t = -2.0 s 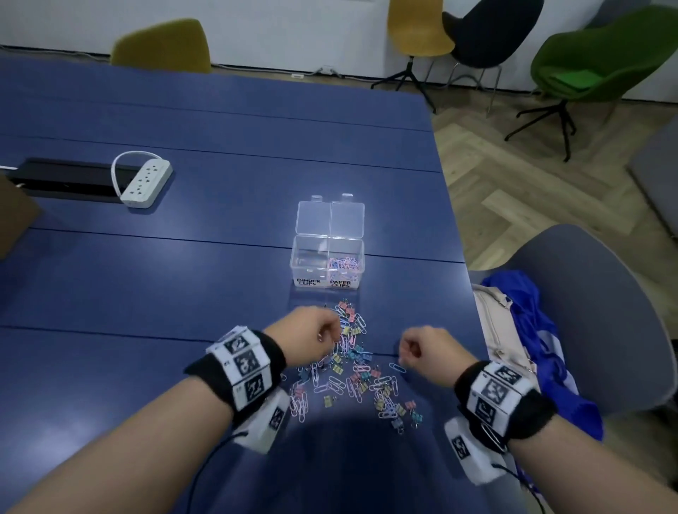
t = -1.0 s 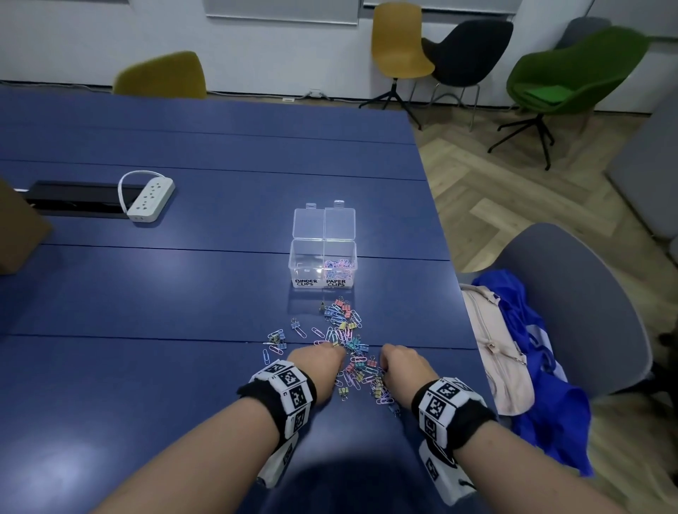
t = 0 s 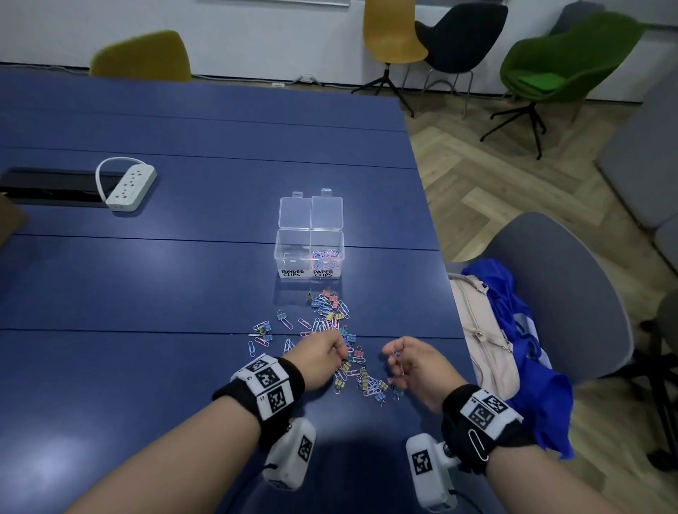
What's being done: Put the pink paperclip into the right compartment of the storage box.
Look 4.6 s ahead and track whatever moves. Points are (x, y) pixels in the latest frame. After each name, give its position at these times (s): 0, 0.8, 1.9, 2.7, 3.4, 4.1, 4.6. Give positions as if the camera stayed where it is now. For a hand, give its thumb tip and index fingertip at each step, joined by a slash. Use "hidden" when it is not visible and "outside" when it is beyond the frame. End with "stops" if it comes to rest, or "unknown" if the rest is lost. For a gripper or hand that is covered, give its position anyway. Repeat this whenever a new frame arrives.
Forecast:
pink and blue paperclip bunch: (399, 359) hidden hidden (349, 355) (340, 345) (331, 336) hidden
left hand: (328, 350)/(345, 358) (320, 359)/(333, 358) (330, 365)/(332, 360) (270, 333)/(273, 340) (268, 361)/(264, 353) (263, 341)/(278, 339) (280, 331)/(281, 352)
right hand: (398, 363)/(386, 357) (370, 368)/(373, 368) (383, 374)/(382, 376) (343, 344)/(337, 346) (314, 350)/(308, 347) (330, 335)/(323, 340) (322, 362)/(309, 365)

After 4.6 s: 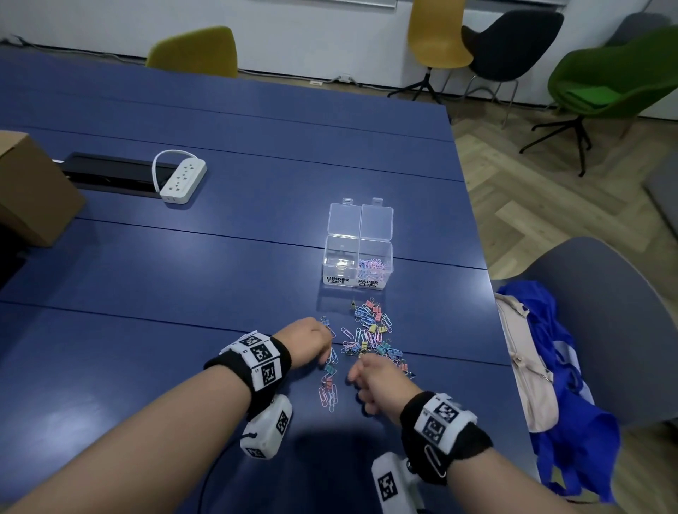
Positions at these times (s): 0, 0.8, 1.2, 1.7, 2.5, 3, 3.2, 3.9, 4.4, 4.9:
pink paperclip bunch: hidden hidden hidden hidden hidden hidden hidden (331, 316) (356, 265) hidden
pink and blue paperclip bunch: hidden hidden hidden (397, 342) hidden hidden hidden hidden (396, 317) hidden
left hand: (327, 341)/(327, 361) (325, 357)/(328, 338) (327, 349)/(320, 335) (314, 336)/(319, 332) (358, 323)/(360, 333) (357, 334)/(384, 331) (357, 330)/(365, 334) (334, 316)/(326, 320) (353, 273)/(359, 281) (380, 240)/(377, 243)
right hand: (366, 376)/(355, 379) (360, 381)/(352, 372) (387, 372)/(375, 367) (400, 346)/(395, 350) (407, 335)/(399, 342) (411, 335)/(403, 346) (408, 334)/(400, 346) (394, 322)/(393, 315) (403, 319)/(404, 323) (397, 256)/(406, 253)

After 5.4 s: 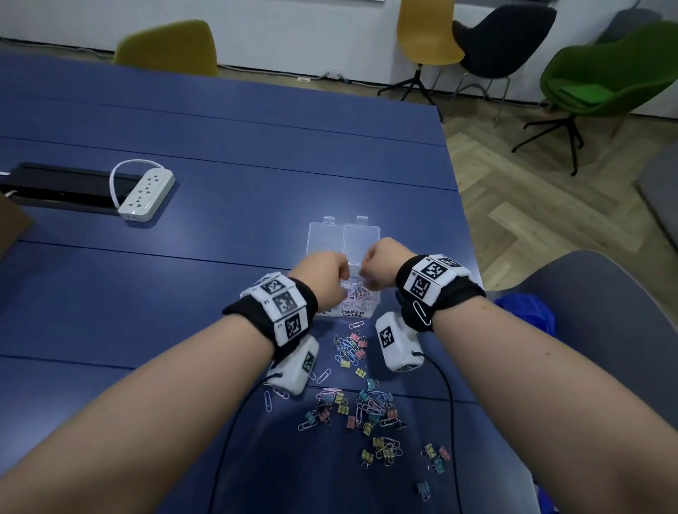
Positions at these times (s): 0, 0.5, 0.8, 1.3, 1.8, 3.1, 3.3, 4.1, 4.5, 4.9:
left hand: (341, 285)/(347, 279) (334, 315)/(343, 314) (330, 360)/(352, 347) (329, 349)/(341, 343) (331, 360)/(349, 345) (328, 364)/(323, 366) (321, 372)/(313, 375) (315, 364)/(320, 366) (324, 367)/(325, 359) (319, 373)/(320, 369)
right hand: (364, 272)/(360, 273) (388, 340)/(363, 328) (392, 354)/(364, 324) (401, 366)/(391, 360) (382, 361)/(374, 353) (397, 368)/(396, 372) (401, 371)/(398, 376) (412, 376)/(402, 373) (384, 365)/(381, 354) (387, 367)/(382, 366)

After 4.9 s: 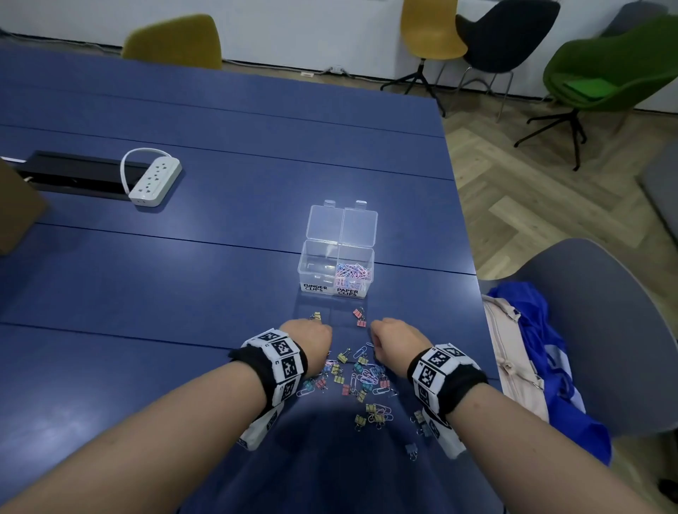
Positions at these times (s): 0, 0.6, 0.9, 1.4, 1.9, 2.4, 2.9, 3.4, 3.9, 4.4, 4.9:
pink and blue paperclip bunch: hidden hidden hidden hidden (402, 357) hidden hidden hidden (403, 384) hidden hidden
left hand: (317, 347)/(318, 343) (290, 338)/(305, 333) (325, 344)/(318, 345) (327, 364)/(330, 361) (326, 359)/(331, 361) (321, 363)/(316, 355) (319, 356)/(315, 359) (344, 375)/(349, 388) (357, 408)/(350, 404) (340, 376)/(371, 361) (367, 375)/(369, 367)
right hand: (381, 342)/(376, 341) (386, 334)/(374, 344) (357, 346)/(359, 343) (368, 349)/(363, 345) (405, 354)/(395, 349) (409, 393)/(400, 404) (390, 402)/(385, 403) (379, 402)/(374, 399) (406, 385)/(399, 375) (404, 382)/(392, 393) (389, 384)/(382, 374)

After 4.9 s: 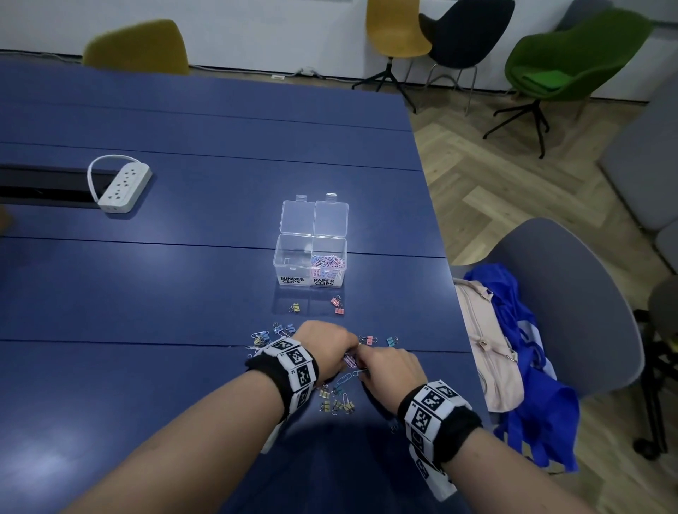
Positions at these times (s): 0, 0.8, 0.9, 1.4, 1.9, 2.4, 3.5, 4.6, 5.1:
pink paperclip bunch: hidden hidden hidden (266, 349) (262, 359) hidden (221, 352) hidden hidden
pink and blue paperclip bunch: hidden hidden hidden (362, 353) hidden hidden (332, 359) hidden hidden
left hand: (347, 359)/(349, 351) (307, 335)/(303, 346) (302, 339)/(300, 349) (265, 346)/(274, 342) (278, 338)/(271, 348) (278, 385)/(275, 374) (227, 344)/(235, 343) (262, 365)/(262, 344) (267, 360)/(264, 346)
right hand: (368, 364)/(361, 356) (364, 367)/(365, 365) (363, 365)/(365, 366) (370, 354)/(354, 355) (351, 370)/(348, 357) (349, 366)/(345, 364) (326, 353)/(319, 348) (302, 361)/(299, 356) (296, 373)/(311, 346)

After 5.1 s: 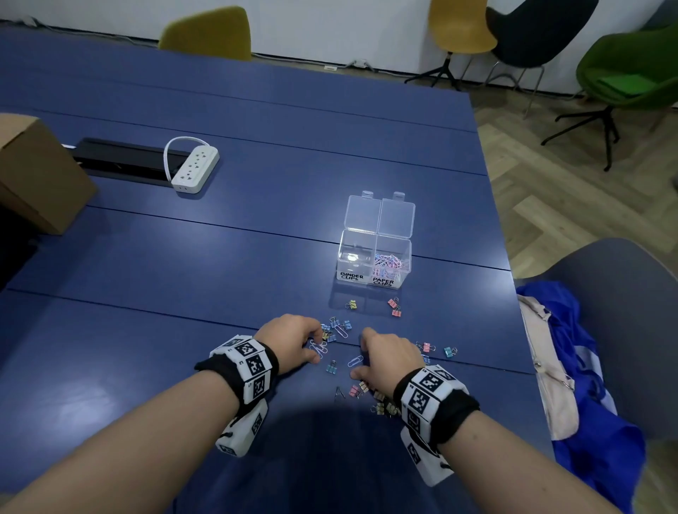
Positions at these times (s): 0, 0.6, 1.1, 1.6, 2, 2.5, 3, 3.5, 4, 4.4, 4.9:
pink and blue paperclip bunch: hidden hidden (387, 334) (366, 341) hidden hidden hidden hidden hidden hidden hidden
left hand: (322, 353)/(320, 339) (321, 352)/(316, 346) (305, 321)/(300, 326) (292, 326)/(298, 334) (317, 326)/(311, 322) (310, 330)/(305, 335) (312, 341)/(319, 356) (321, 353)/(316, 354) (332, 348)/(333, 348) (379, 350)/(386, 366) (408, 343)/(415, 346)
right hand: (351, 370)/(366, 345) (357, 355)/(358, 349) (374, 331)/(376, 338) (356, 325)/(354, 328) (347, 331)/(341, 333) (376, 341)/(368, 341) (433, 350)/(436, 355) (433, 385)/(420, 389) (435, 394)/(420, 394) (400, 398)/(416, 397) (419, 393)/(417, 389)

